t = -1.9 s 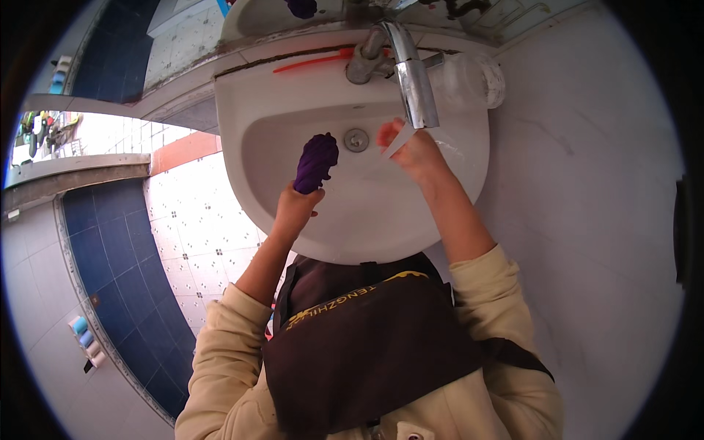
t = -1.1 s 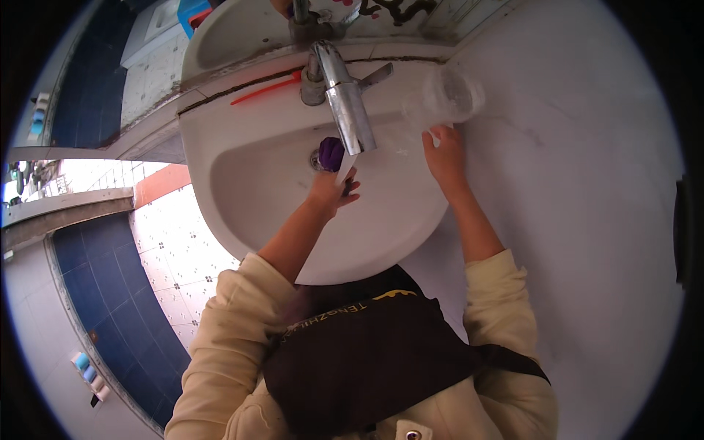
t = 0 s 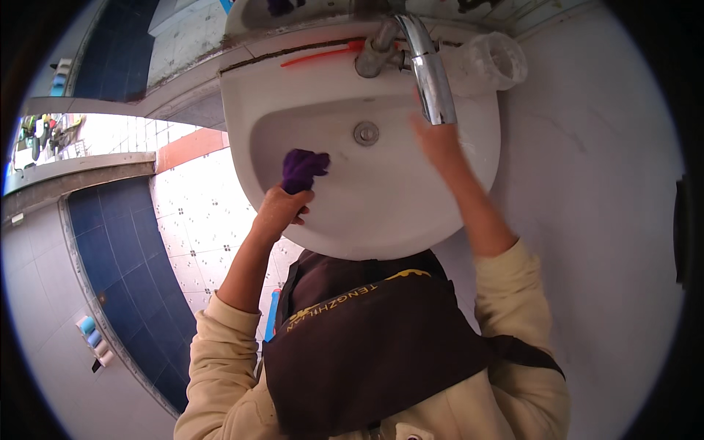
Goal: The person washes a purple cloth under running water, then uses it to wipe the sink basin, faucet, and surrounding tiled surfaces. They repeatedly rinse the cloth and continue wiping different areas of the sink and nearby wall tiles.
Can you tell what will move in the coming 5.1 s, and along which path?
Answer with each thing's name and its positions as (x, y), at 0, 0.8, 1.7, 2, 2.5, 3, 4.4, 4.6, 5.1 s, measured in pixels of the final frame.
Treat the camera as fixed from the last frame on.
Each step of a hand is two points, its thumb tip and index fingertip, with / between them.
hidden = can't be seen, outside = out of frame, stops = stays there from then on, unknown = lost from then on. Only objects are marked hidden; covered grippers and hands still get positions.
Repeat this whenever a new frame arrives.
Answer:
purple cloth: (301, 170) (374, 237) (383, 185) (307, 191) (139, 248) (72, 166) outside outside hidden
left hand: (312, 194)/(306, 197) (346, 213)/(360, 192) (344, 208)/(330, 189) (247, 258)/(255, 250) (128, 246)/(144, 232) (68, 177)/(72, 172) unknown
right hand: (402, 117)/(414, 82) (359, 233)/(356, 224) (398, 183)/(395, 163) (317, 199)/(309, 180) (140, 260)/(137, 236) (73, 160)/(74, 152) outside outside (124, 10)/(127, 14)

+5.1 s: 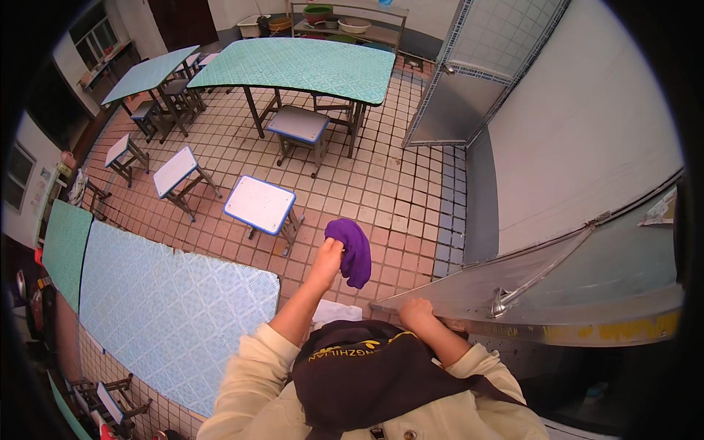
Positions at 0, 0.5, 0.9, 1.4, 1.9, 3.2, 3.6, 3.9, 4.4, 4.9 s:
purple cloth: (351, 247) (402, 226) (429, 154) (451, 83) (448, 50) (440, 28) (444, 28) (439, 29) (436, 31) (467, 45)
metal door with frosted glass: (539, 280) (580, 330) (580, 330) (580, 330) hidden hidden hidden hidden hidden hidden
left hand: (341, 239)/(348, 241) (390, 217)/(399, 222) (408, 131)/(411, 135) (438, 78)/(437, 78) (446, 51)/(442, 47) (443, 25)/(446, 24) (447, 27)/(453, 28) (442, 28)/(447, 31) (442, 30)/(446, 33) (468, 43)/(471, 44)
right hand: (404, 312)/(407, 311) (414, 244)/(421, 234) (457, 154)/(452, 150) (466, 83)/(465, 83) (454, 50)/(454, 50) (443, 26)/(444, 27) (442, 27)/(445, 29) (430, 27)/(434, 29) (437, 32)/(439, 34) (475, 48)/(475, 50)

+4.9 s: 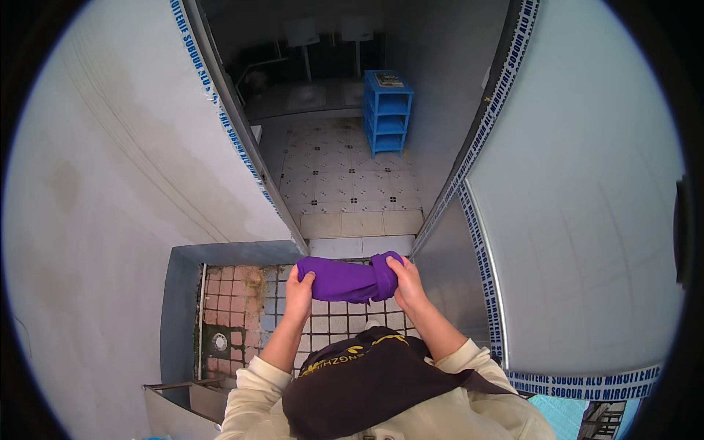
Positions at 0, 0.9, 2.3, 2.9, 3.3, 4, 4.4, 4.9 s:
purple cloth: (348, 279) (357, 149) (279, 91) (241, 91) (226, 111) (211, 135) (192, 149) (192, 161)
left hand: (312, 271)/(312, 261) (345, 144)/(343, 139) (277, 95)/(270, 94) (239, 95)/(236, 99) (224, 116)/(221, 121) (213, 137)/(215, 143) (206, 148)/(207, 154) (215, 151)/(216, 155)
right hand: (389, 258)/(386, 257) (367, 143)/(368, 144) (282, 86)/(280, 91) (239, 84)/(236, 92) (225, 105)/(221, 112) (203, 133)/(203, 140) (189, 145)/(191, 151) (189, 162)/(188, 170)

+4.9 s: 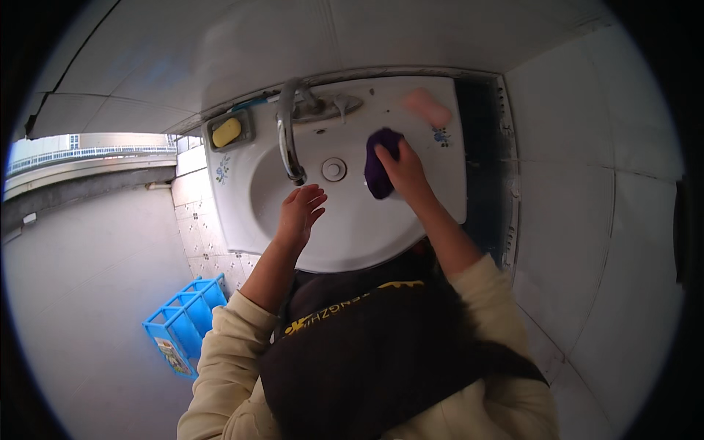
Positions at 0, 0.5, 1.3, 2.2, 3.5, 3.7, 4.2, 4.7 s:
purple cloth: (381, 163) (358, 143) (366, 143) (383, 197) (364, 202) (337, 165) (331, 186) (354, 179)
left hand: (309, 188)/(317, 186) (304, 201)/(311, 200) (309, 186)/(313, 189) (321, 211)/(322, 209) (318, 205)/(317, 203) (310, 206)/(311, 205) (300, 208)/(302, 206) (314, 204)/(317, 203)
right hand: (375, 149)/(386, 141) (346, 126)/(364, 107) (362, 114)/(368, 104) (355, 196)/(344, 177) (360, 182)/(356, 173) (360, 166)/(361, 153) (333, 212)/(330, 193) (383, 175)/(386, 161)

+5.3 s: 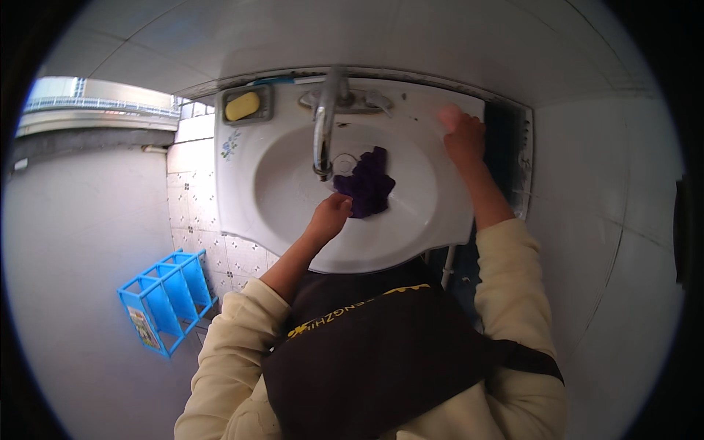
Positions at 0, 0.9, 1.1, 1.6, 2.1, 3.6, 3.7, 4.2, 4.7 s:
purple cloth: (367, 183) (367, 183) (367, 183) (367, 183) (367, 183) (430, 128) (441, 116) stops
pink soap bar: (452, 118) (318, 183) (301, 179) (251, 153) (243, 149) stops
gray soap dish: (246, 104) (251, 105) (253, 109) (243, 166) (248, 169) stops
yellow soap bar: (242, 106) (246, 106) (249, 108) (242, 163) stops
left hand: (348, 201)/(348, 201) (262, 114)/(263, 122) (260, 118)/(262, 130) (257, 174)/(250, 183) (249, 179)/(242, 178) (311, 196)/(311, 195) (313, 197)/(312, 196) (323, 194)/(326, 195) (297, 200)/(315, 199)
right hand: (455, 131)/(459, 120) (312, 202)/(320, 189) (296, 194)/(306, 178) (256, 170)/(262, 144) (313, 204)/(307, 179) (423, 106)/(422, 90) (409, 102)/(406, 92) (397, 136)/(396, 135) (312, 211)/(307, 204)

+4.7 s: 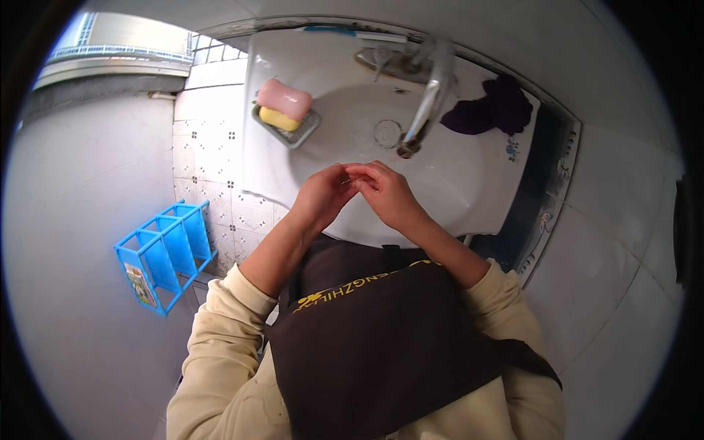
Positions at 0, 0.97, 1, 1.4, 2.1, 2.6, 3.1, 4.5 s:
purple cloth: (493, 109) (493, 109) (493, 109) (476, 106) (397, 151) (468, 75) (445, 137) (395, 156)
left hand: (340, 164)/(359, 166) (216, 80)/(225, 76) (235, 92)/(245, 88) (361, 157)/(365, 162) (359, 171)/(361, 174) (387, 136)/(393, 144) (379, 147)/(382, 152) (362, 159)/(360, 158)
right hand: (358, 179)/(352, 171) (415, 163)/(414, 156) (432, 159)/(433, 151) (470, 126)/(488, 106) (404, 160)/(402, 146) (472, 93)/(480, 77) (455, 134)/(462, 126) (385, 176)/(381, 149)

